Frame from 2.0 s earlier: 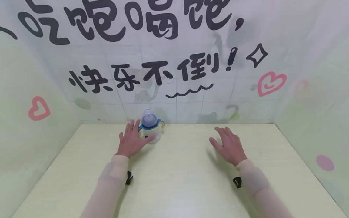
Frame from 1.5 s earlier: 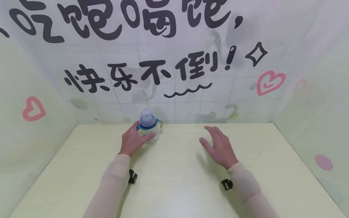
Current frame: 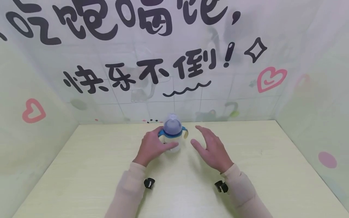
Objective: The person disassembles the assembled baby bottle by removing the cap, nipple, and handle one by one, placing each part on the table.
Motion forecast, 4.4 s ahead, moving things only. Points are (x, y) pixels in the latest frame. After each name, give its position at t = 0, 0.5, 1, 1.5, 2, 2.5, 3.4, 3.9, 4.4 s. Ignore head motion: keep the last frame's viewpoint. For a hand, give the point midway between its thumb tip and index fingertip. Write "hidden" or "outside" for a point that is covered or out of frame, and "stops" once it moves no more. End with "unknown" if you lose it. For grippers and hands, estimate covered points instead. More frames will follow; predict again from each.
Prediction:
clear baby bottle body: (173, 142) (182, 149) (183, 153) (184, 153) (184, 154) (183, 153) (172, 145) stops
translucent dome cap: (173, 125) (187, 133) (191, 136) (192, 135) (192, 135) (200, 129) (203, 146) (203, 155) (203, 156)
nipple with dark blue collar and straw: (173, 128) (186, 136) (189, 140) (190, 139) (190, 139) (189, 140) (175, 130) (177, 131) (178, 132)
light blue handle ring with yellow grips: (173, 134) (183, 143) (183, 146) (184, 145) (185, 146) (185, 146) (174, 138) (176, 140) (176, 140)
left hand: (168, 137) (179, 144) (182, 150) (183, 149) (183, 150) (182, 149) (170, 140) stops
right hand: (189, 133) (187, 133) (185, 135) (186, 135) (187, 135) (194, 130) (196, 145) (197, 153) (198, 155)

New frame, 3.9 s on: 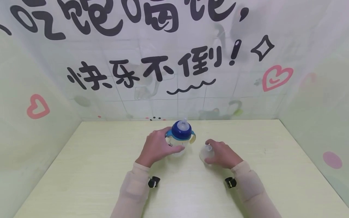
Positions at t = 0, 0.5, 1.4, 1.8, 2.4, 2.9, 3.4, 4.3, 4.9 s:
clear baby bottle body: (178, 145) (178, 145) (184, 148) (185, 148) stops
nipple with dark blue collar and straw: (182, 130) (182, 130) (191, 137) (194, 138) stops
light blue handle ring with yellow grips: (180, 138) (181, 138) (185, 143) (186, 143) (187, 145) (186, 143) (186, 143) (186, 146) (187, 146)
left hand: (175, 140) (175, 140) (181, 146) (183, 146) (186, 149) (183, 148) (182, 148) (185, 150) (184, 151)
right hand: (201, 152) (202, 154) (190, 136) (189, 140) (190, 138) (191, 137) (190, 140) (190, 139) (193, 134)

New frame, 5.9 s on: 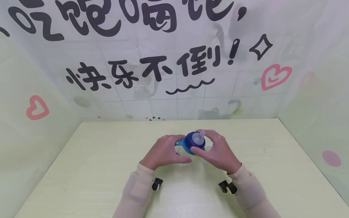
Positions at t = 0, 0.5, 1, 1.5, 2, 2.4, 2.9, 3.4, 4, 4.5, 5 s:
clear baby bottle body: (183, 151) (185, 151) (189, 152) (190, 151) (183, 147) (173, 141) (173, 141) (173, 140) (174, 140) (175, 141) (177, 142)
nipple with dark blue collar and straw: (195, 141) (198, 138) (203, 132) (212, 127) (222, 126) (207, 138) (198, 149) (198, 152) (190, 166) stops
light blue handle ring with yellow grips: (187, 147) (189, 147) (193, 149) (195, 149) (188, 144) (176, 136) (176, 136) (176, 136) (177, 136) (177, 136) (180, 138)
left hand: (185, 151) (186, 151) (187, 154) (187, 154) (181, 148) (171, 141) (171, 141) (170, 140) (171, 140) (171, 140) (174, 142)
right hand: (188, 141) (192, 138) (197, 133) (206, 126) (216, 125) (201, 139) (192, 149) (192, 152) (183, 165) (183, 166) (192, 146)

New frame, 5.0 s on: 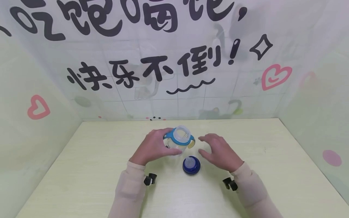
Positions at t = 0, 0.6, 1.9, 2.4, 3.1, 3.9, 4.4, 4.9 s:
light blue handle ring with yellow grips: (181, 137) (185, 139) (198, 129) (201, 122) (190, 132) (189, 138) stops
right hand: (193, 146) (188, 142) (201, 132) (204, 129) (193, 137) (190, 142) stops

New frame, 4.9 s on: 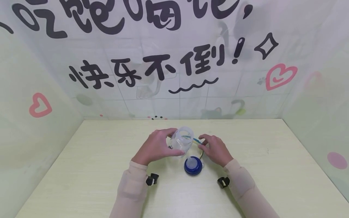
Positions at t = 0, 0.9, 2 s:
clear baby bottle body: (181, 141) (178, 143) (174, 152)
left hand: (177, 143) (175, 143) (172, 151)
right hand: (193, 142) (181, 137) (177, 145)

